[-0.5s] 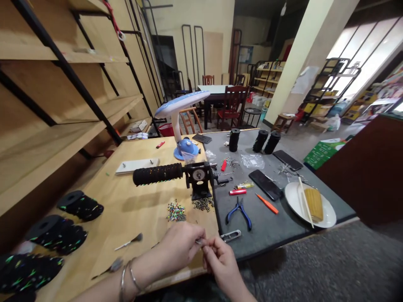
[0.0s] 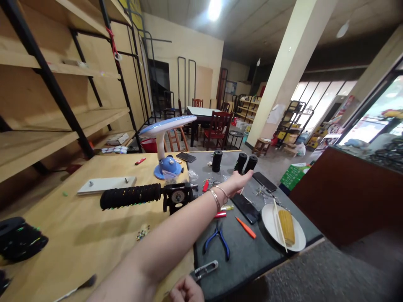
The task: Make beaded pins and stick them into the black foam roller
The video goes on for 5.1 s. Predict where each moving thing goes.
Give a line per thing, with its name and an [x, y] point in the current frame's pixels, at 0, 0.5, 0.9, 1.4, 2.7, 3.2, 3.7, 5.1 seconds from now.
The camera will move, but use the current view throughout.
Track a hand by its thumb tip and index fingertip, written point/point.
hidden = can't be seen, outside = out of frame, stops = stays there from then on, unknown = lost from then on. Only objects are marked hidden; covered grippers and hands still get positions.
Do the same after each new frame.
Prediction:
left hand: [252, 173]/[244, 178] [207, 211]/[206, 212] [114, 286]/[118, 290] [136, 300]/[137, 298] [187, 235]/[191, 237] [156, 274]/[155, 277] [142, 288]/[145, 292] [142, 292]/[145, 295]

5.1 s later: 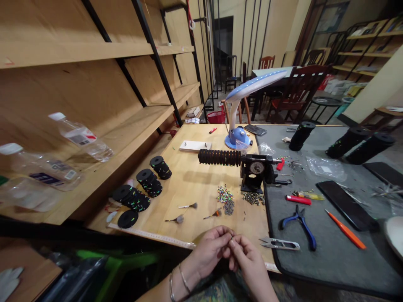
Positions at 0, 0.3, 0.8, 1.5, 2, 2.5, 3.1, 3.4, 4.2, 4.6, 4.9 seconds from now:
grey bead bundle with white stem: [190, 206] [190, 206] [190, 206] [190, 206] [190, 206] [190, 206] [197, 200] [222, 252] [228, 259] [227, 257] [222, 255]
left hand: [233, 234]/[233, 236] [231, 233]/[228, 236] [222, 242]/[216, 244] [212, 286]/[208, 288] [215, 269]/[218, 281] [205, 234]/[208, 240] [195, 202]/[198, 205] [228, 247]/[224, 246] [237, 257]/[229, 261] [237, 255]/[231, 259] [234, 251]/[227, 257]
right hand: [230, 239]/[229, 249] [230, 236]/[229, 245] [226, 251]/[220, 254] [240, 209]/[233, 204] [227, 266]/[218, 245] unknown

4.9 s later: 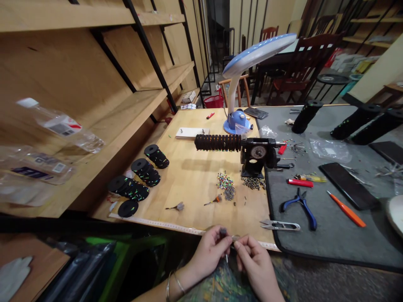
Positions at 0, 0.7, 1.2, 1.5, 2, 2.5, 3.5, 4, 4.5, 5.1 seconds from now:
grey bead bundle with white stem: [224, 238] [224, 239] [226, 241] [226, 240] [222, 238] [217, 222] [222, 240] stops
left hand: [236, 235]/[229, 240] [234, 237]/[229, 241] [235, 243]/[229, 245] [233, 245]/[231, 246] [234, 240]/[232, 241] [224, 217]/[224, 219] [229, 242]/[226, 243] stops
right hand: [235, 240]/[236, 253] [233, 240]/[234, 253] [234, 236]/[233, 243] [239, 234]/[237, 241] [234, 238]/[234, 243] [238, 246]/[243, 256] [233, 246]/[237, 256] [233, 249]/[236, 258] [232, 247]/[235, 256] [231, 243]/[234, 253]

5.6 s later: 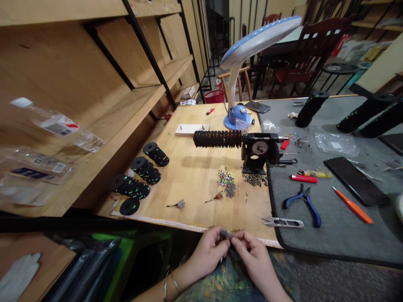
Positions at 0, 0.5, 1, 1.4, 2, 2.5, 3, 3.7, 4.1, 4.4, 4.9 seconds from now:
grey bead bundle with white stem: [224, 237] [225, 238] [223, 238] [223, 235] [218, 218] [217, 225] [221, 227] [222, 233] [217, 223] [204, 192] [200, 187]
left hand: [232, 241]/[228, 243] [233, 242]/[228, 243] [233, 242]/[231, 242] [234, 239]/[233, 240] [223, 209]/[226, 210] [228, 225]/[230, 228] [235, 226]/[234, 232] [231, 228]/[235, 234] [225, 218]/[226, 224] [205, 192]/[208, 192] [176, 203]/[183, 199]
right hand: [231, 238]/[231, 244] [237, 233]/[237, 240] [239, 232]/[239, 240] [233, 235]/[233, 240] [240, 242]/[244, 250] [240, 235]/[242, 244] [240, 234]/[236, 229] [235, 226]/[231, 211] [231, 224]/[234, 234] [238, 222]/[239, 230] [235, 223]/[236, 230]

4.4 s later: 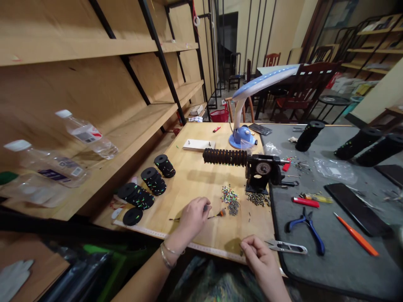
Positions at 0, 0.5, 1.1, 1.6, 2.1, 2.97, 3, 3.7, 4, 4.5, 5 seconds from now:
grey bead bundle with dark stem: [177, 219] [182, 217] [223, 244] [227, 247] [228, 248] [220, 246] [220, 246] [226, 251] [227, 251] [229, 248] [223, 246]
left hand: [209, 207]/[212, 208] [180, 217]/[186, 212] [231, 248]/[227, 252] [235, 250]/[229, 254] [237, 250]/[227, 256] [235, 247]/[229, 254] [235, 247]/[229, 254] [238, 253]/[232, 259] [238, 254]/[234, 261] [243, 254]/[234, 256] [234, 248]/[229, 254]
right hand: [242, 241]/[242, 251] [238, 242]/[238, 251] [234, 243]/[233, 252] [236, 245]/[235, 252] [234, 245]/[232, 253] [237, 251]/[237, 263] [237, 250]/[237, 263] [230, 250]/[229, 258] [231, 250]/[230, 256] [236, 246]/[236, 255] [237, 250]/[239, 262]

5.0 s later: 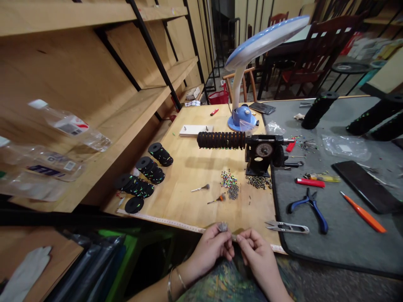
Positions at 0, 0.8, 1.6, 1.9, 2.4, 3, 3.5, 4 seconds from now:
grey bead bundle with dark stem: [223, 229] [223, 232] [226, 237] [227, 239] [226, 237] [226, 234] [217, 234] [190, 230]
left hand: [233, 231]/[229, 236] [228, 234]/[225, 240] [227, 239]/[228, 242] [228, 241]/[228, 246] [231, 239]/[229, 247] [233, 238]/[227, 244] [228, 237]/[222, 243] [205, 241]/[205, 240]
right hand: [236, 233]/[239, 243] [231, 237]/[237, 248] [234, 233]/[235, 242] [234, 232]/[234, 238] [241, 228]/[240, 234] [240, 230]/[239, 236] [228, 238]/[229, 246] [231, 213]/[226, 217]

